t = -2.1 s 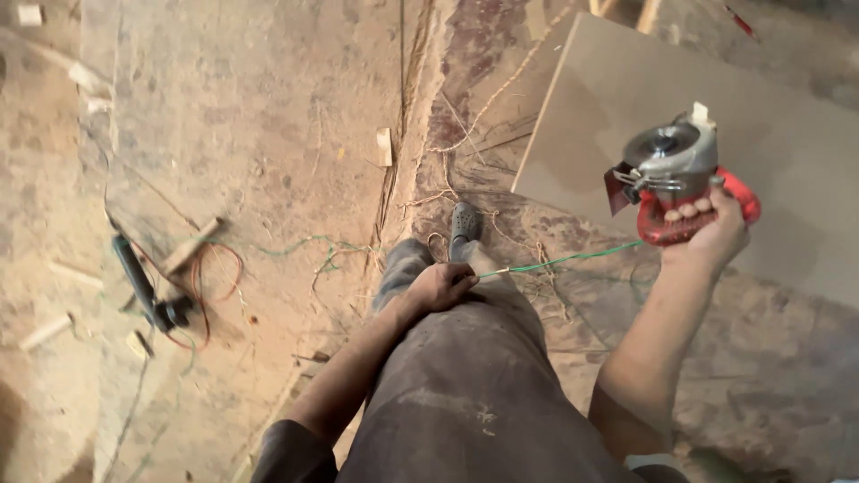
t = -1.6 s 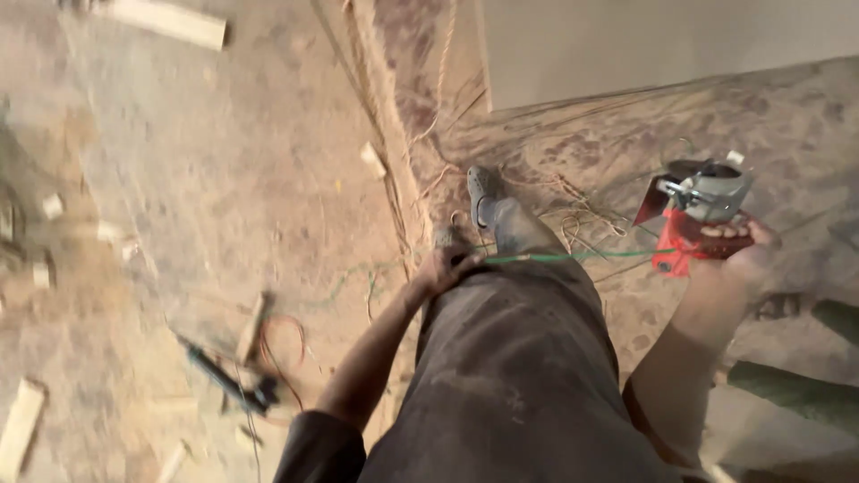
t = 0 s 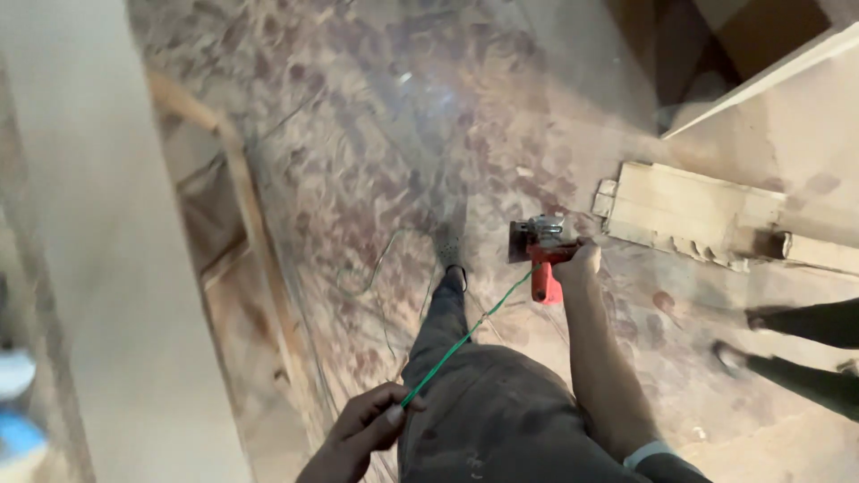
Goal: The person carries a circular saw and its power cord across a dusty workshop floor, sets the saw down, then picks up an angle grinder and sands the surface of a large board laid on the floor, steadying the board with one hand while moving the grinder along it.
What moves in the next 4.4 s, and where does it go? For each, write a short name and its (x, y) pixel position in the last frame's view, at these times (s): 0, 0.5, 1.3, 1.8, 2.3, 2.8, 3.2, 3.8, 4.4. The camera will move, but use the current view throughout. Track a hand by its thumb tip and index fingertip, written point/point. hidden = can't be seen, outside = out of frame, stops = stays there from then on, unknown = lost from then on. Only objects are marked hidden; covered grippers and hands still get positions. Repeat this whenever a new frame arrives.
red and silver circular saw: (542, 255) (517, 194) (497, 121) (512, 109) (528, 117) (518, 143) (518, 143) (518, 143) hidden
green power cord: (463, 339) (466, 260) (398, 221) (417, 166) (475, 131) (497, 124) (459, 168) (411, 223) (411, 223)
long laminated board: (114, 255) (114, 255) (114, 255) (114, 255) (114, 255) (114, 255) (114, 255) (114, 255) outside
left hand: (400, 414)/(414, 415) (503, 87)/(526, 106) (497, 81)/(498, 80) (529, 58)/(525, 67) (537, 88)/(527, 87) (578, 177)/(571, 168) (532, 365)/(537, 358) outside (288, 398)/(247, 409)
right hand: (577, 223)/(560, 217) (564, 136)/(547, 132) (670, 159)/(679, 172) (625, 232)/(628, 249) (523, 268)/(523, 283) (454, 344)/(450, 349) (366, 386)/(355, 383) (398, 314)/(389, 294) (251, 241)/(206, 228)

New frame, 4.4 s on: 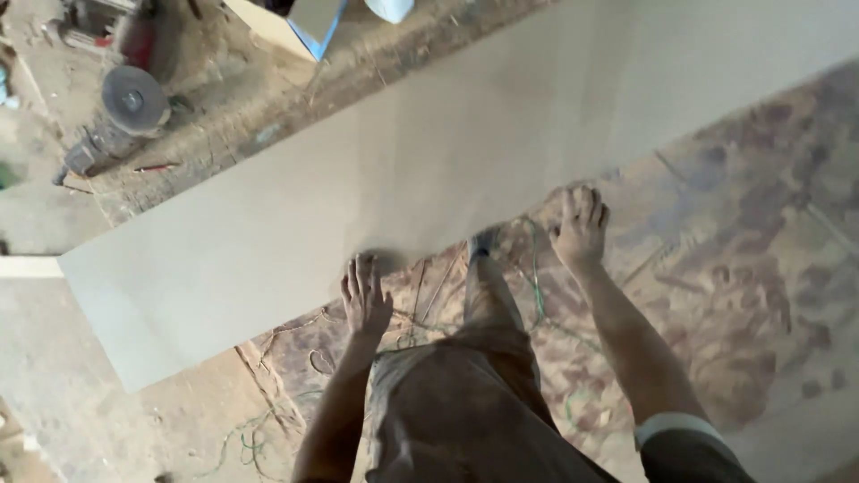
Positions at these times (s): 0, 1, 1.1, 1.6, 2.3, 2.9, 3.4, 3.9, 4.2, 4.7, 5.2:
long laminated board: (463, 154) (416, 135) (414, 131) (412, 112) (439, 239) (449, 180) (436, 184) (419, 188) (421, 189) (405, 184) (444, 103)
left hand: (387, 292)/(373, 258) (332, 241)/(338, 193) (331, 226)/(331, 187) (302, 176)/(311, 168) (344, 272)/(344, 274) (352, 172)/(314, 162) (355, 154)/(319, 138) (367, 290)/(357, 312) (345, 276)/(341, 304) (369, 271)/(346, 303) (404, 322)/(386, 317)
right hand: (550, 229)/(567, 187) (609, 93)/(609, 59) (617, 81)/(633, 53) (610, 34)/(637, 10) (648, 110)/(673, 79) (533, 73)/(559, 60) (523, 77)/(531, 49) (574, 114)/(597, 108) (588, 130)/(614, 122) (583, 128)/(619, 112) (368, 155)/(378, 112)

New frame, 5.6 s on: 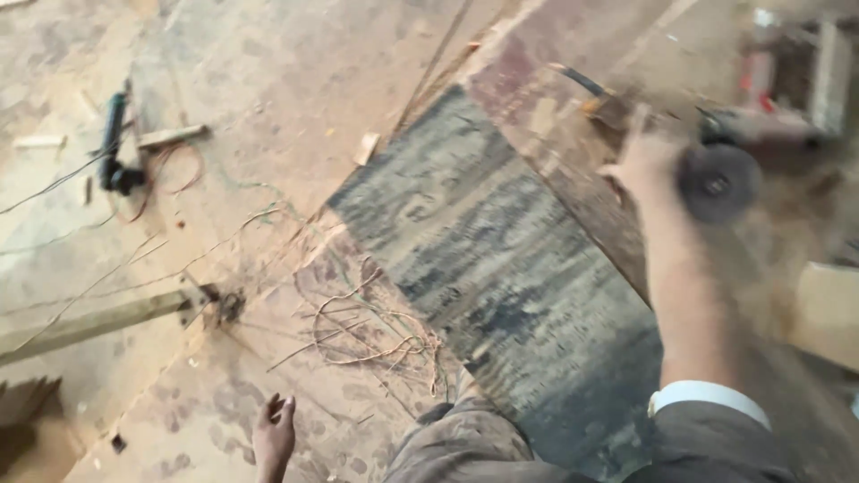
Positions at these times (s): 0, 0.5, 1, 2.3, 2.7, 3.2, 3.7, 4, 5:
dusty angle grinder with sanding disc: (658, 148) (580, 136) (330, 324) outside outside outside outside outside outside
left hand: (296, 396)/(281, 389) (327, 411)/(314, 403) (311, 345)/(301, 283) outside outside outside outside outside outside
right hand: (599, 171)/(648, 102) (552, 148)/(573, 132) (348, 346)/(346, 302) outside outside outside outside outside outside

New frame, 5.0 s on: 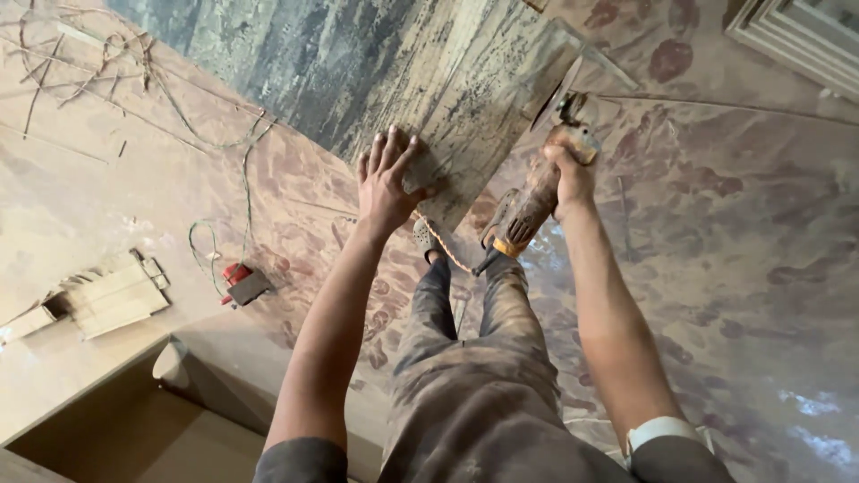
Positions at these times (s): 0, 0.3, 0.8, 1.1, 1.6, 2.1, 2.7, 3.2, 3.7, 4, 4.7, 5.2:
dusty angle grinder with sanding disc: (541, 181) (510, 229) (527, 196) (545, 165) (516, 203) (534, 185) (475, 279) (453, 319) (448, 312) (455, 303) (520, 211) (548, 165)
right hand: (549, 148)/(554, 143) (509, 210)/(526, 198) (534, 168)/(544, 160) (548, 132)/(561, 124) (520, 175)/(537, 162) (542, 153)/(552, 142) (470, 251)/(480, 249) (449, 298)/(470, 282) (443, 289)/(461, 273) (454, 281)/(461, 269) (521, 188)/(532, 176) (553, 136)/(562, 128)

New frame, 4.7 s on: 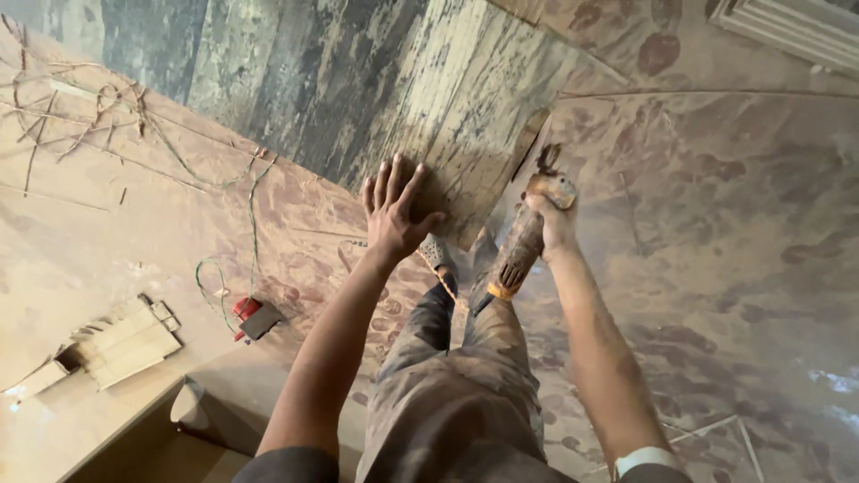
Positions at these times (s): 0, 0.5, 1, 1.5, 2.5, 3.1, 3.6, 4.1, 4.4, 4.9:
dusty angle grinder with sanding disc: (532, 221) (555, 172) (507, 270) (477, 328) (499, 275) (556, 170) (586, 261) (581, 295) (582, 299) (557, 340)
left hand: (441, 216)/(420, 165) (438, 220)/(417, 168) (444, 209)/(420, 155) (449, 203)/(426, 147) (448, 210)/(422, 156) (434, 223)/(413, 171) (503, 187)/(493, 135) (573, 65)/(557, 31) (490, 177)/(504, 127) (381, 202)/(350, 154)
right hand: (530, 199)/(539, 185) (557, 144)/(564, 135) (503, 248)/(517, 235) (472, 306)/(490, 290) (498, 254)/(506, 241) (559, 136)/(569, 128) (602, 235)/(606, 228) (601, 279)/(601, 269) (606, 285)/(603, 273) (584, 335)/(579, 330)

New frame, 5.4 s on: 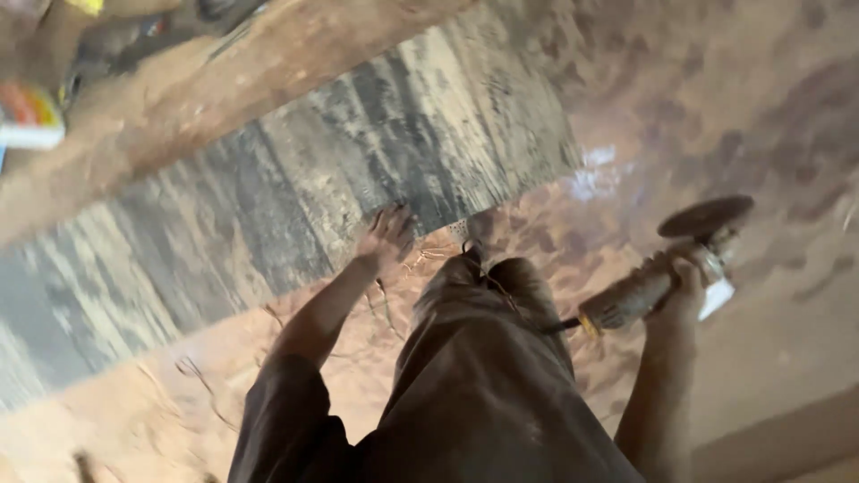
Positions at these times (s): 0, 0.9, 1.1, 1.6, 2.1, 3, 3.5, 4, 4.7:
dusty angle grinder with sanding disc: (655, 279) (513, 232) (511, 229) (499, 234) (494, 237) (508, 228) (478, 239) (489, 238) (466, 248)
left hand: (409, 242)/(414, 215) (414, 175)/(416, 151) stops
right hand: (677, 266)/(670, 257) (526, 214)/(535, 208) (526, 213)/(537, 207) (515, 221)/(536, 218) (509, 220)/(534, 215) (522, 212)/(534, 207) (492, 225)/(514, 220) (505, 222)/(528, 220) (480, 234)/(506, 236)

